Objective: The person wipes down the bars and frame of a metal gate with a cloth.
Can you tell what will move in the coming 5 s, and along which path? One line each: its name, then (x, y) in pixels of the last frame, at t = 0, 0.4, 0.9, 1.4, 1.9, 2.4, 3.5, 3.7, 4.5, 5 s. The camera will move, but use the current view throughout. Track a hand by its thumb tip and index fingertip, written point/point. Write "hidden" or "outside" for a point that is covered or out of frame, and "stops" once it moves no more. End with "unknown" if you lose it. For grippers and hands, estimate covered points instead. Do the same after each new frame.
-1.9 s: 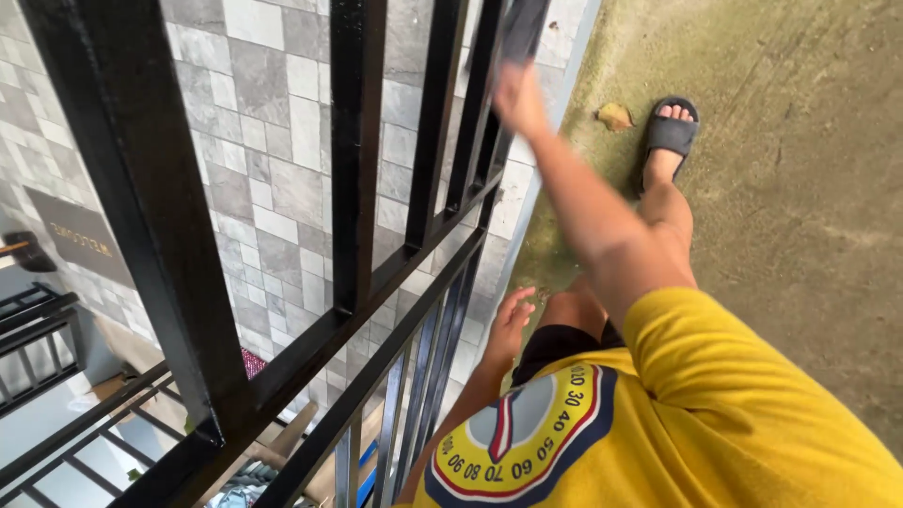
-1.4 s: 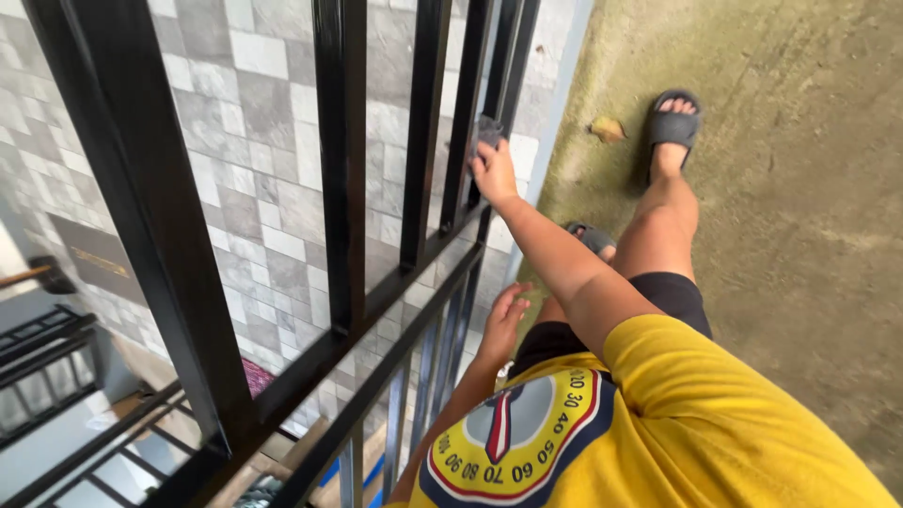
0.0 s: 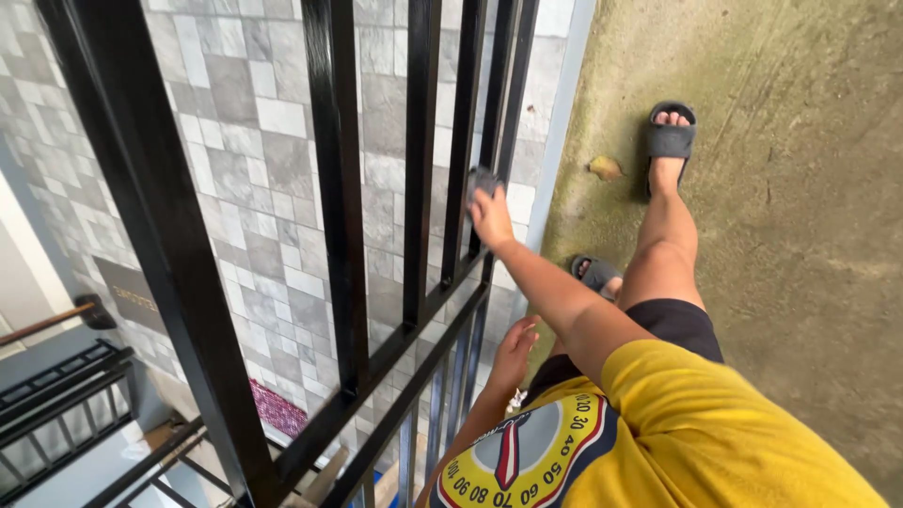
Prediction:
dark gray cloth: (481, 185) outside outside outside outside outside outside outside outside outside
left hand: (532, 333)/(536, 319) (549, 251)/(554, 237) (615, 48)/(619, 40) outside outside outside outside outside outside outside
right hand: (472, 204)/(472, 193) outside outside outside outside outside outside outside outside outside

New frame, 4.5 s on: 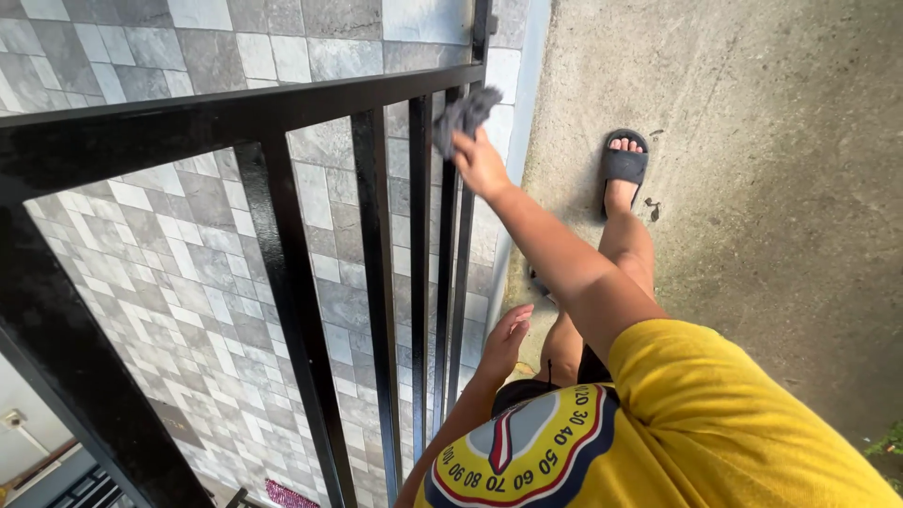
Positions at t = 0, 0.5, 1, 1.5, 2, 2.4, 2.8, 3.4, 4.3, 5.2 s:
dark gray cloth: (466, 117) (475, 47) (489, 73) (473, 203) (475, 97) (470, 94) (463, 184) (458, 199) (461, 167) hidden
left hand: (526, 323)/(530, 307) (527, 307)/(532, 292) (528, 308)/(531, 293) (523, 314)/(526, 300) (521, 313)/(524, 299) (520, 315)/(523, 302) (513, 332)/(516, 319) (514, 396)/(516, 386) (518, 385)/(520, 379) (493, 379)/(498, 371)
right hand: (458, 153)/(447, 132) (473, 70)/(479, 65) (470, 112)/(467, 96) (468, 210)/(461, 207) (471, 79)/(497, 52) (459, 89)/(474, 60) (456, 175)/(465, 170) (450, 182)/(464, 177) (452, 168)/(473, 159) unknown

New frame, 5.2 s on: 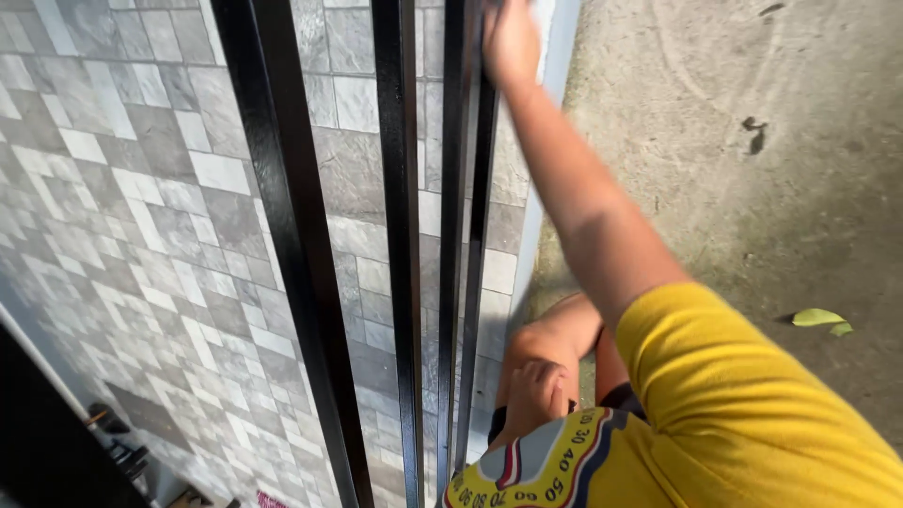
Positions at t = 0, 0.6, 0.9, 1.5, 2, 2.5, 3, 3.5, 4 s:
dark gray cloth: hidden (520, 175) outside outside outside outside outside (564, 31) (511, 19)
left hand: (552, 380)/(559, 368) (538, 372)/(546, 360) (555, 345)/(563, 329) (597, 231)/(602, 214) (620, 214)/(630, 196) (629, 239)/(638, 221) (637, 239)/(648, 218) (617, 277)/(624, 258) (552, 359)/(558, 344)

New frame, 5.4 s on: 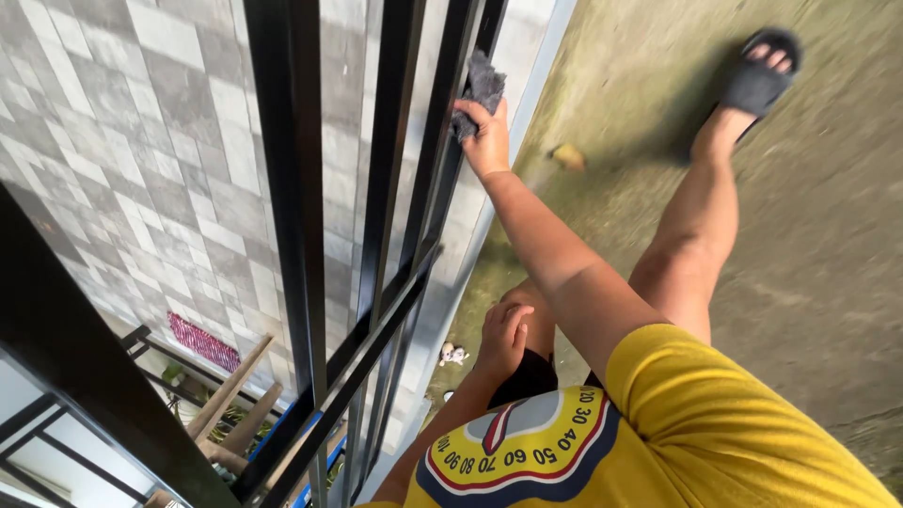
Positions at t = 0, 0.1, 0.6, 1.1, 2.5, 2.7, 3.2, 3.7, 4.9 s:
dark gray cloth: (480, 90) (470, 123) (441, 219) (408, 221) (404, 275) (457, 265) (429, 212) (443, 161) hidden
left hand: (522, 326)/(529, 308) (508, 341)/(514, 324) (494, 364)/(498, 347) (494, 374)/(499, 358) (489, 387)/(493, 375) (497, 376)/(500, 363) (499, 362)/(496, 336) (496, 370)/(500, 354) (500, 350)/(505, 333)
right hand: (466, 128)/(456, 103) (459, 158)/(449, 136) (438, 241)/(428, 226) (426, 237)/(417, 216) (398, 295)/(405, 287) (447, 272)/(445, 272) (412, 226)/(413, 212) (422, 163)/(434, 154) (411, 228)/(397, 212)

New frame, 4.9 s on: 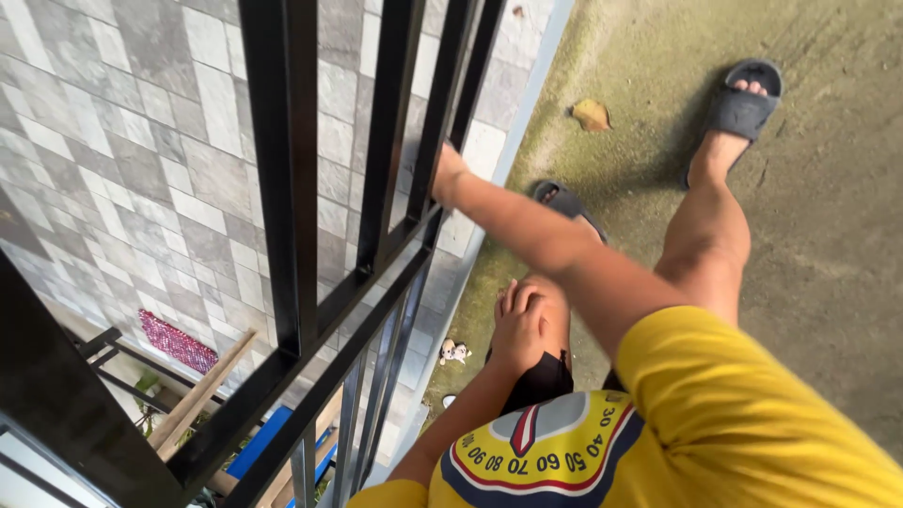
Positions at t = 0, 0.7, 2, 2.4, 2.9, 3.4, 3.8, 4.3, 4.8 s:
dark gray cloth: hidden (477, 67) outside hidden hidden hidden hidden hidden hidden
left hand: (541, 320)/(547, 299) (588, 257)/(592, 231) unknown
right hand: (430, 182)/(414, 164) (497, 45)/(471, 37) outside unknown

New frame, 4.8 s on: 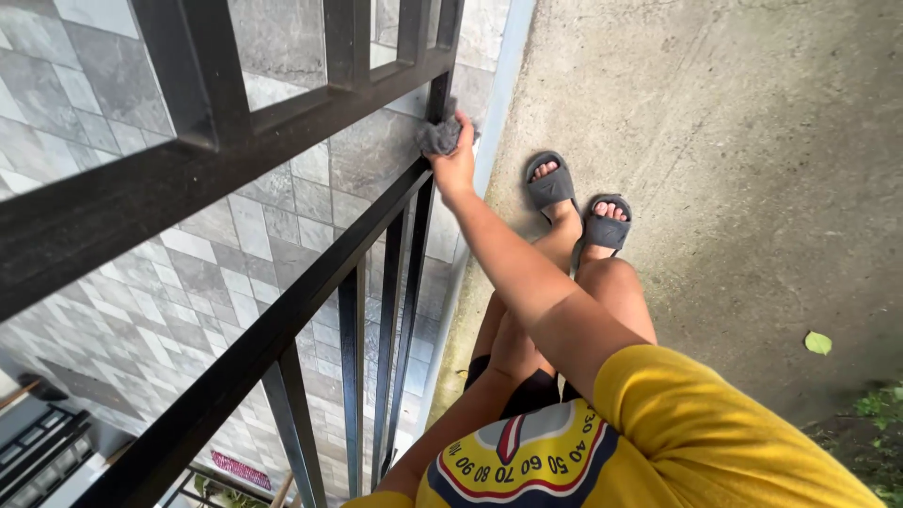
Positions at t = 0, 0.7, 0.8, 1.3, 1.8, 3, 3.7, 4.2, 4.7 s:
dark gray cloth: (442, 134) (451, 105) (407, 130) (467, 67) (438, 65) (436, 58) (297, 98) (263, 93) outside
left hand: (550, 330)/(551, 307) (546, 319)/(546, 307) (546, 317)/(549, 305) (553, 315)/(556, 306) (566, 316)/(561, 303) (523, 281)/(518, 250) (515, 357)/(521, 331) (535, 379)/(532, 361) (541, 349)/(536, 327)
right hand: (423, 139)/(455, 105) (408, 130)/(408, 101) (419, 135)/(418, 115) (481, 52)/(469, 41) (452, 49)/(447, 35) (443, 49)/(457, 50) (303, 84)/(256, 70) (269, 41)/(216, 40) outside

